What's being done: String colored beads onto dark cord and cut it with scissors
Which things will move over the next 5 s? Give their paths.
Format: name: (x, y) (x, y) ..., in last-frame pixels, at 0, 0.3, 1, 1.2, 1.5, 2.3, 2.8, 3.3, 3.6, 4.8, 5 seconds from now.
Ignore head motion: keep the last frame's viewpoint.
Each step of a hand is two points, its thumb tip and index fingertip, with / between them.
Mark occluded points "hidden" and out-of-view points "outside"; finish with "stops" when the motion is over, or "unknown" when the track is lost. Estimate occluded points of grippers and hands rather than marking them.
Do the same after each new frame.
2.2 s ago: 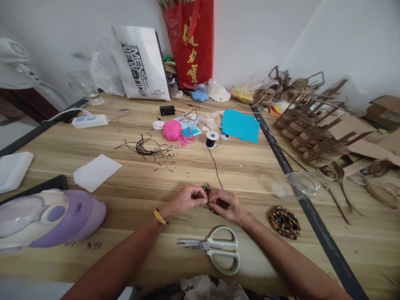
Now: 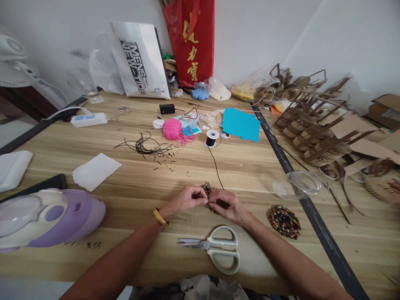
right hand: (210, 205)/(209, 205) (210, 205)/(210, 204) (210, 204)/(210, 205) (211, 204)/(210, 204) (210, 205)/(210, 204) (212, 202)/(211, 204) (214, 203)/(213, 204) (213, 203)/(212, 204) (213, 203)/(212, 205) (220, 192)/(217, 195) (222, 186)/(220, 189)

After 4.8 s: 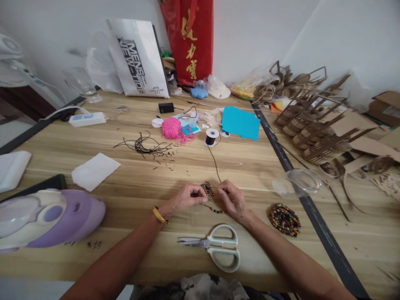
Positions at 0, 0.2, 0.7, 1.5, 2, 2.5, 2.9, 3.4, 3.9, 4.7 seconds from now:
right hand: (219, 191)/(217, 194) (222, 185)/(220, 188) (217, 194)/(214, 195) (214, 197)/(213, 198) (214, 195)/(212, 196) (211, 199)/(209, 197) (211, 200)/(209, 199) stops

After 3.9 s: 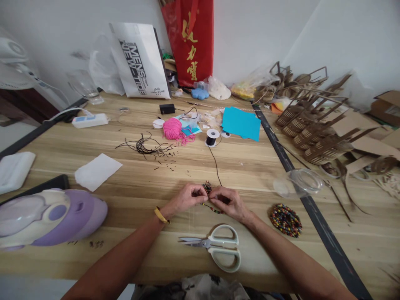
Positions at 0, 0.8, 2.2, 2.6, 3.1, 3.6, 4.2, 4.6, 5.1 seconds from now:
right hand: (211, 201)/(210, 200) (211, 201)/(209, 201) (211, 201)/(210, 201) (210, 203)/(210, 202) (211, 204)/(211, 202) (213, 200)/(212, 201) (213, 202)/(211, 203) (212, 203)/(211, 205) (217, 191)/(214, 193)

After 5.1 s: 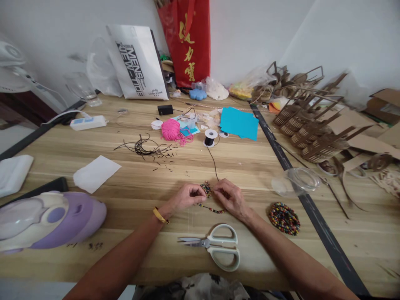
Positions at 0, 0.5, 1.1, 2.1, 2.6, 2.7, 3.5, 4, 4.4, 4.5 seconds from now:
right hand: (215, 191)/(213, 193) (212, 197)/(207, 196) (211, 196)/(208, 197) (212, 197)/(208, 196) stops

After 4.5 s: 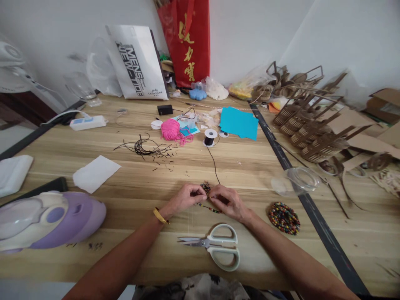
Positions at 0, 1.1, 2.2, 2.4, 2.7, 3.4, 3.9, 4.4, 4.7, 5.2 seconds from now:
left hand: (208, 199)/(205, 201) (207, 199)/(205, 201) (208, 200)/(206, 202) (208, 200)/(207, 202) (207, 200)/(207, 201) (210, 203)/(205, 197) (206, 192)/(207, 192) (209, 200)/(204, 200) (207, 199)/(204, 200) (206, 194)/(200, 195)
right hand: (212, 200)/(209, 199) (212, 200)/(208, 201) (211, 201)/(208, 202) (211, 201)/(208, 201) (211, 201)/(209, 201) (212, 203)/(208, 202) (214, 199)/(210, 200) (216, 198)/(211, 197) (227, 177)/(225, 182) (232, 198)/(229, 203)

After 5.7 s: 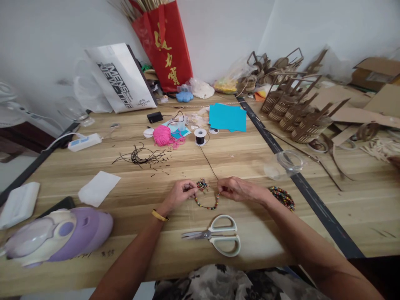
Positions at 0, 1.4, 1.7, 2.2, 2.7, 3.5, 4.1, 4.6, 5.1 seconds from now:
right hand: (222, 192)/(222, 195) (220, 199)/(219, 203) (218, 202)/(217, 201) (212, 188)/(211, 190) (209, 189)/(206, 191) (211, 188)/(208, 188) (208, 192)/(207, 193) (205, 194)/(205, 194) (205, 194)/(204, 193)

